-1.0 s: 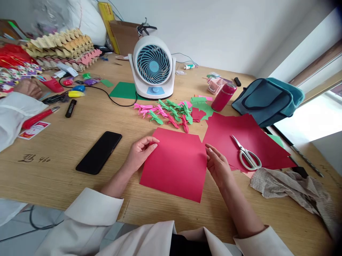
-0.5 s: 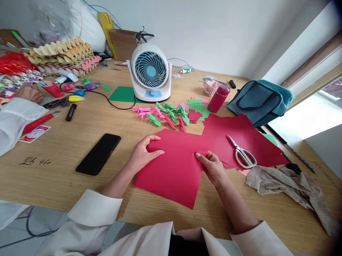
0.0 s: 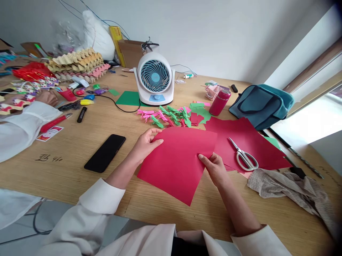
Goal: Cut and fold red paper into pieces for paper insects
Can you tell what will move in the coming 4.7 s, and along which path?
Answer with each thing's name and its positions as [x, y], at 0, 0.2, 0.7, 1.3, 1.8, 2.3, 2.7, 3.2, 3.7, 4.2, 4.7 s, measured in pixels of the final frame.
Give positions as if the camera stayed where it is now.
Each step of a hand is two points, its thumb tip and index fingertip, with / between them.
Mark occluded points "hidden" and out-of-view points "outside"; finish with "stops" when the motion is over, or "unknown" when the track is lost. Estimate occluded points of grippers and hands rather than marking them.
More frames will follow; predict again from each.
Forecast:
red paper sheet: [178, 162] [178, 161] [189, 142] [188, 162] [178, 158] [178, 165] [176, 168] [176, 169] [178, 165] [186, 160] [186, 161]
left hand: [166, 140]/[162, 132] [164, 137]/[162, 128] [170, 133]/[168, 112] [163, 164]/[164, 161] [157, 150]/[160, 155] [176, 151]/[176, 142] [176, 155]/[173, 143] [176, 155]/[173, 143] [176, 144]/[175, 146] [175, 142]/[184, 146] [182, 149]/[180, 151]
right hand: [199, 156]/[196, 153] [202, 154]/[198, 153] [217, 148]/[214, 149] [216, 177]/[210, 166] [202, 172]/[200, 178] [202, 177]/[199, 182] [202, 177]/[201, 185] [202, 177]/[200, 183] [206, 173]/[204, 179] [212, 164]/[210, 169] [212, 163]/[211, 169]

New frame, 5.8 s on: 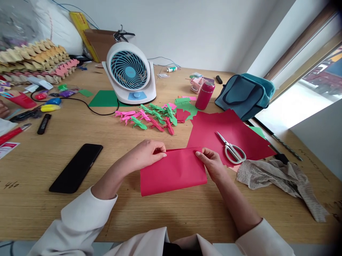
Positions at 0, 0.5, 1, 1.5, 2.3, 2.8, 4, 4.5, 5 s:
red paper sheet: [174, 171] [173, 170] [173, 170] [173, 170] [173, 169] [172, 170] [171, 177] [175, 177] [172, 177]
left hand: [165, 154]/[163, 158] [165, 154]/[163, 157] [164, 154]/[163, 158] [163, 155]/[162, 157] [164, 154]/[165, 152] [162, 153]/[166, 153] [164, 157]/[168, 159] [174, 167]/[170, 164] [181, 182]/[172, 169]
right hand: [197, 153]/[199, 158] [197, 153]/[201, 158] [199, 151]/[202, 159] [199, 151]/[203, 160] [199, 152]/[203, 161] [199, 153]/[202, 162] [192, 162]/[196, 166] [192, 162]/[195, 164] [192, 162]/[194, 162]

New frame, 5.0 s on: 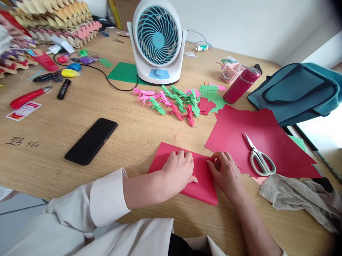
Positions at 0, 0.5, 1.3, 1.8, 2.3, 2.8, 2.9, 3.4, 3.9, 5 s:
left hand: [195, 180]/[186, 164] [194, 181]/[188, 164] [193, 180]/[192, 160] [192, 180]/[193, 160] [193, 179]/[193, 160] [193, 180]/[194, 159] [193, 180]/[194, 159] [193, 180]/[193, 160] [193, 179]/[192, 160] [189, 158]/[190, 159]
right hand: [210, 162]/[212, 162] [226, 155]/[224, 156] [209, 172]/[207, 168] [208, 173]/[206, 168] [208, 173]/[206, 170] [210, 172]/[206, 168] [209, 172]/[207, 168] [209, 172]/[207, 168] [204, 167]/[197, 164] [195, 160]/[194, 160]

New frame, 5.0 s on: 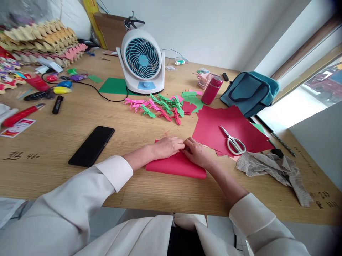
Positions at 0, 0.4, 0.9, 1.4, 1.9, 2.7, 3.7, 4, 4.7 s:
left hand: [180, 149]/[180, 150] [175, 156]/[180, 153] [171, 163]/[179, 155] [177, 158]/[180, 156] [179, 165]/[180, 157] [182, 182]/[183, 166] [186, 196]/[184, 169] [186, 198]/[184, 169] [187, 199]/[184, 170]
right hand: [184, 150]/[184, 150] [181, 153]/[180, 150] [178, 164]/[179, 150] [178, 163]/[179, 150] [183, 147]/[178, 146] [178, 149]/[174, 149] [179, 149]/[174, 149] [178, 149]/[174, 149] [173, 147]/[173, 147]

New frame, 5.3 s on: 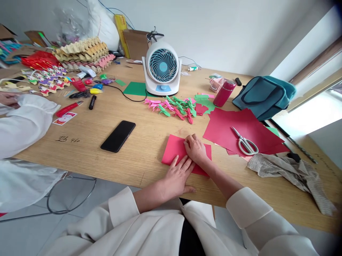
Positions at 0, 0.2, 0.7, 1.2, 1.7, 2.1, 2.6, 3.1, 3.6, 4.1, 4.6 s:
left hand: [198, 191]/[196, 163] [196, 193]/[194, 165] [183, 193]/[182, 165] [170, 185]/[166, 163] [181, 150]/[184, 151] [184, 150]/[187, 145] [183, 150]/[189, 144] [183, 150]/[185, 142] [188, 153]/[188, 142] [184, 151]/[187, 142] [184, 154]/[185, 142]
right hand: [187, 143]/[185, 143] [187, 143]/[185, 143] [186, 143]/[186, 143] [186, 143]/[185, 143] [186, 142]/[185, 143] [188, 143]/[186, 139] [175, 151]/[179, 141] [185, 155]/[191, 146] [204, 158]/[207, 147] [184, 150]/[188, 141] [200, 156]/[207, 147]

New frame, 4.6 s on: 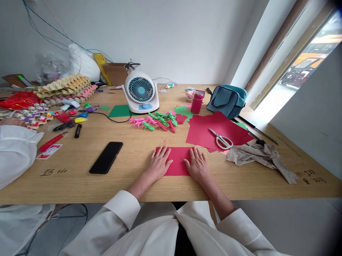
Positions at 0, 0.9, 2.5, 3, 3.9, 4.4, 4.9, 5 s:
left hand: [171, 161]/[170, 150] [183, 187]/[184, 170] unknown
right hand: [186, 160]/[191, 150] [206, 165]/[204, 161] unknown

